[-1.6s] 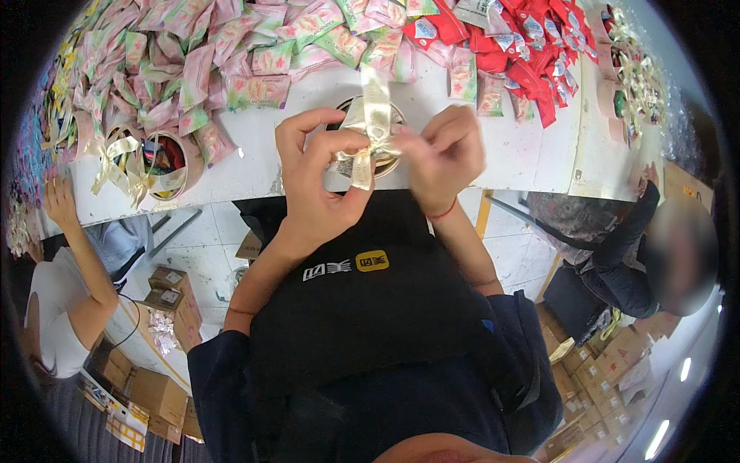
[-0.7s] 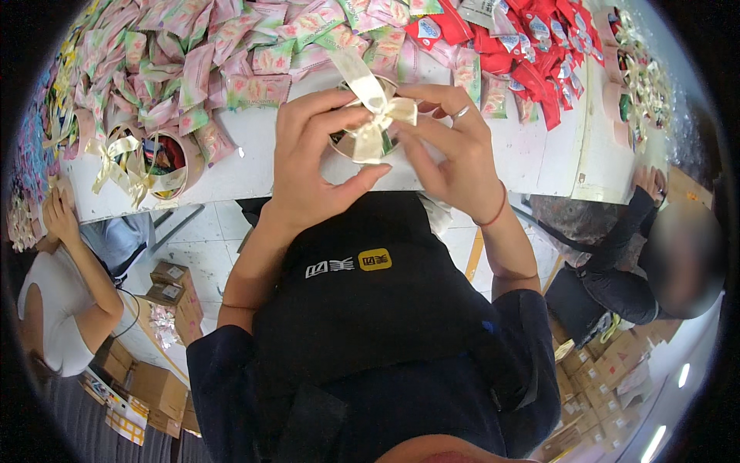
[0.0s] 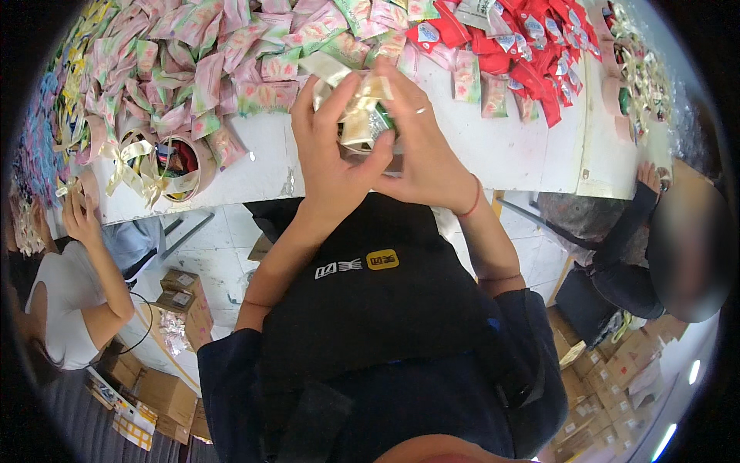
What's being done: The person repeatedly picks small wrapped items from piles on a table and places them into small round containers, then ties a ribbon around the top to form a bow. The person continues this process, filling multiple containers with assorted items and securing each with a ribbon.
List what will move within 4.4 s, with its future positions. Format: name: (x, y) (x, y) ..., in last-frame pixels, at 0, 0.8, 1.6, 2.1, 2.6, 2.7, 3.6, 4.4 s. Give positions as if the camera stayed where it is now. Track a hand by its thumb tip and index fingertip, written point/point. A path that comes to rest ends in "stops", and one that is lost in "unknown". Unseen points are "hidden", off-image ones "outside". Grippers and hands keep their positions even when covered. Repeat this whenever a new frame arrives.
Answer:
round pink gift box with cream bow: (364, 118) (604, 138) (612, 138) stops
round pink gift box with cream bow: (183, 167) (177, 174) (379, 106) (379, 106) (379, 106) (379, 106) (379, 106) (377, 99)
pink candy packet: (495, 96) (495, 96) (486, 91) (527, 74) (574, 57) (570, 55) hidden hidden
red candy packet: hidden hidden hidden hidden (561, 27) (562, 27) (535, 32) hidden
green and white snack packet: hidden hidden hidden hidden outside outside hidden (344, 115)
left hand: (385, 136)/(349, 90) (215, 176)/(135, 199) (311, 53)/outside outside outside outside unknown
right hand: (371, 159)/(380, 75) (586, 134)/(609, 139) (480, 100)/(495, 80) (456, 39)/(466, 30) (574, 20)/outside (573, 18)/outside (545, 2)/outside (458, 112)/(439, 92)

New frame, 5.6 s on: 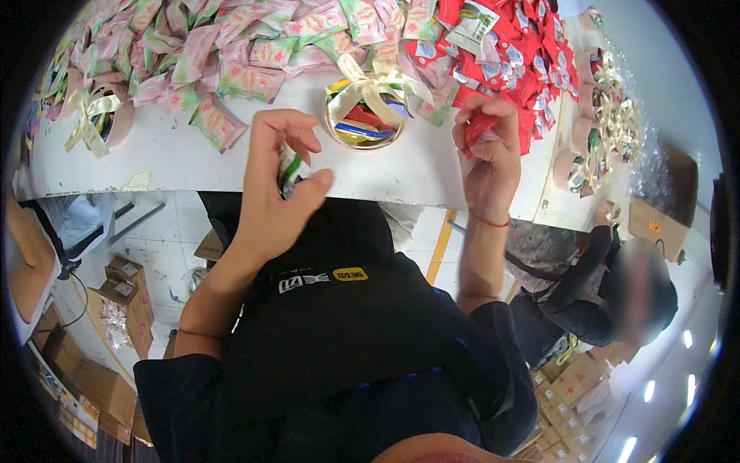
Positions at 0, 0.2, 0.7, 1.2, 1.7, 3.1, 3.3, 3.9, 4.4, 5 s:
round pink gift box with cream bow: (365, 112) (365, 112) (365, 112) (370, 111) (378, 114) (375, 111) (380, 119) (360, 110) (400, 105) (385, 115)
red candy packet: (480, 127) (490, 159) (436, 194) (426, 183) (421, 160) hidden hidden hidden hidden hidden
green and white snack packet: (289, 171) (306, 174) (339, 147) (387, 146) (374, 130) (351, 123) (355, 112) (366, 80) (366, 102) (365, 137)
left hand: (335, 181)/(315, 125) (304, 189)/(309, 136) (345, 143)/(309, 132) (346, 108)/(338, 86) (363, 137)/(353, 122) (373, 134)/(361, 104) (359, 133)/(355, 117) (335, 129)/(328, 114) (371, 185)/(377, 148) (313, 66)/(338, 38)
right hand: (477, 142)/(483, 99) (496, 164)/(510, 137) (420, 177)/(424, 149) (405, 165)/(398, 142) (400, 158)/(392, 135) (396, 135)/(402, 123) (385, 164)/(396, 143) (360, 134)/(384, 124) (470, 182)/(455, 136) (395, 147)/(412, 94)

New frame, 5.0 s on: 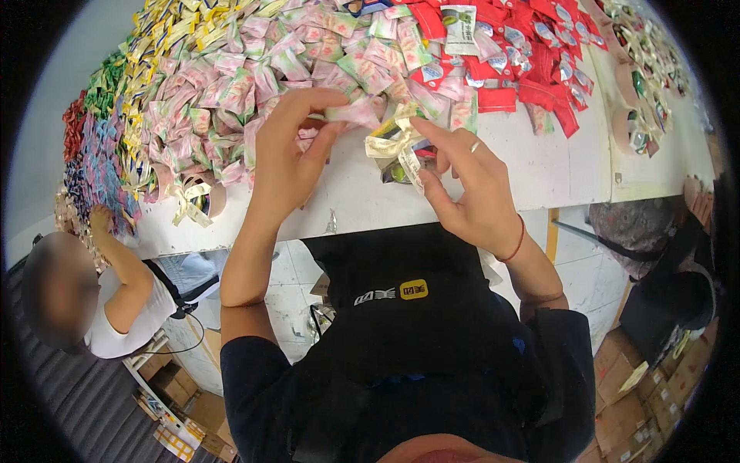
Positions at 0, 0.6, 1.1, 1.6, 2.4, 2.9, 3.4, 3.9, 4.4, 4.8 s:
round pink gift box with cream bow: (402, 150) (414, 164) (423, 153) (410, 152) (408, 153) (634, 185) (662, 150) stops
round pink gift box with cream bow: (199, 197) (199, 197) (199, 197) (199, 197) (199, 197) (199, 197) (199, 197) (224, 223) (385, 153) (382, 153)
pink candy packet: (356, 112) (422, 131) (421, 134) (413, 140) hidden hidden hidden hidden hidden hidden
pink and green candy packet: (464, 111) (464, 111) (464, 111) (464, 111) (464, 111) (464, 111) (464, 111) (464, 111) (485, 125) (490, 115)
left hand: (340, 128)/(345, 101) (405, 136)/(414, 126) (422, 137)/(425, 123) (407, 174)/(412, 129) (401, 155)/(390, 132) (363, 184)/(350, 142) (223, 199)/(168, 225) (255, 223)/(201, 238) (390, 179)/(327, 130) outside
right hand: (427, 172)/(416, 124) (431, 170)/(430, 158) (429, 167)/(430, 154) (431, 169)/(429, 150) (404, 198)/(426, 125) (605, 184)/(654, 181) (653, 173)/(664, 168) (486, 135)/(498, 111) (477, 128)/(487, 109) (484, 122)/(499, 116)

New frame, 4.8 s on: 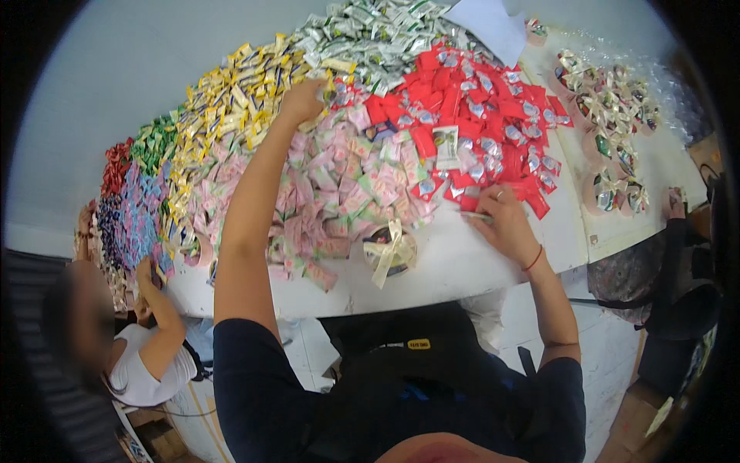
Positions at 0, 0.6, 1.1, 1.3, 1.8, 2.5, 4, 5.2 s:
pink and green candy packet: (475, 215) (461, 206) stops
red candy packet: hidden (473, 133) (488, 168) (483, 165) (427, 228) hidden hidden (439, 278)
yellow and blue snack packet: hidden hidden (288, 73) (285, 95) (393, 226) (401, 257) hidden hidden
green and white snack packet: hidden (386, 77) (379, 124) (375, 153) (360, 269) (290, 177) hidden hidden
green and white snack packet: hidden hidden hidden hidden (350, 233) hidden (275, 170) (275, 170)
left hand: (323, 102)/(322, 89) (390, 84)/(379, 78) (298, 77)/(283, 80) (298, 89)/(281, 93) (368, 237)/(374, 213) (254, 161)/(255, 161) (388, 279)/(370, 246) (395, 242)/(386, 234)
right hand: (471, 221)/(482, 215) (472, 143)/(473, 126) (487, 155)/(478, 149) (481, 147)/(469, 147) (402, 238)/(397, 205) (437, 259)/(423, 253) (419, 239)/(397, 234) (419, 284)/(413, 265)

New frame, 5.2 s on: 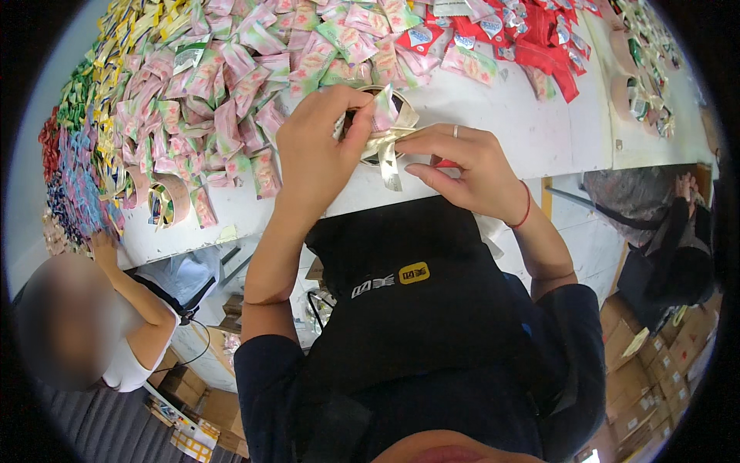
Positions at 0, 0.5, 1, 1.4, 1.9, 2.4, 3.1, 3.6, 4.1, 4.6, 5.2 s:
round pink gift box with cream bow: (379, 125) (382, 128) (393, 134) (393, 134) (393, 134) (397, 121) (398, 125) (394, 121) (397, 124) (396, 123) (393, 129)
red candy packet: (445, 162) (452, 129) (485, 98) (499, 172) (512, 192) hidden hidden (459, 147) (491, 110) (429, 72) (405, 116)
green and white snack packet: hidden hidden (274, 131) (424, 200) (470, 185) (418, 156) hidden hidden (428, 140) (423, 144) hidden
pink candy packet: (385, 109) (388, 108) (387, 103) (387, 103) (387, 103) (386, 90) (388, 92) (371, 115) (387, 102) (373, 94) (377, 97)
left hand: (375, 111)/(359, 101) (383, 130)/(369, 116) (273, 148)/(250, 82) (401, 216)/(408, 200) (394, 197)/(378, 162) (378, 123)/(370, 119) (395, 140)/(386, 131) (381, 123)/(379, 100) (389, 121)/(381, 98) (387, 120)/(362, 108) (403, 149)/(392, 138)
right hand: (415, 171)/(405, 144) (419, 136)/(412, 121) (488, 117)/(471, 61) (479, 170)/(462, 137) (472, 199)/(473, 175) (440, 166)/(432, 153) (440, 143)/(417, 131) (440, 140)/(433, 134) (485, 117)/(470, 90) (410, 87)/(417, 52) (425, 120)/(420, 111)

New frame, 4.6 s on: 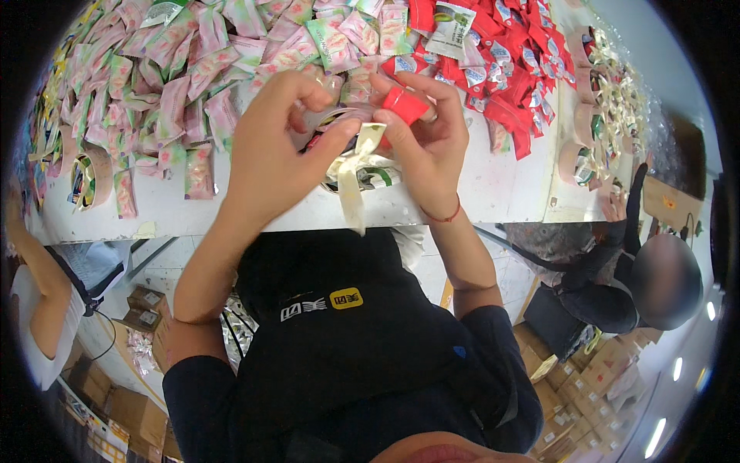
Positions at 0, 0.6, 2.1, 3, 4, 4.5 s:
round pink gift box with cream bow: (356, 150) (350, 155) (333, 165) (597, 206) hidden hidden
red candy packet: (405, 105) (365, 144) hidden hidden hidden hidden
pile of pink candy packets: (220, 69) (220, 69) (220, 69) (278, 32) (183, 27) (163, 27)
pile of red candy packets: (503, 58) (503, 58) (503, 58) (503, 58) (492, 16) (501, 9)
green and white snack packet: (450, 30) (450, 30) (450, 30) (450, 30) outside outside
left hand: (346, 144)/(324, 126) (353, 177)/(347, 165) (329, 156)/(321, 131) (279, 132)/(255, 74) (331, 58)/outside (313, 38)/outside
right hand: (381, 116)/(399, 82) (384, 153)/(384, 143) (323, 201)/(349, 118) (584, 197)/(610, 208) (341, 55)/outside (388, 26)/outside

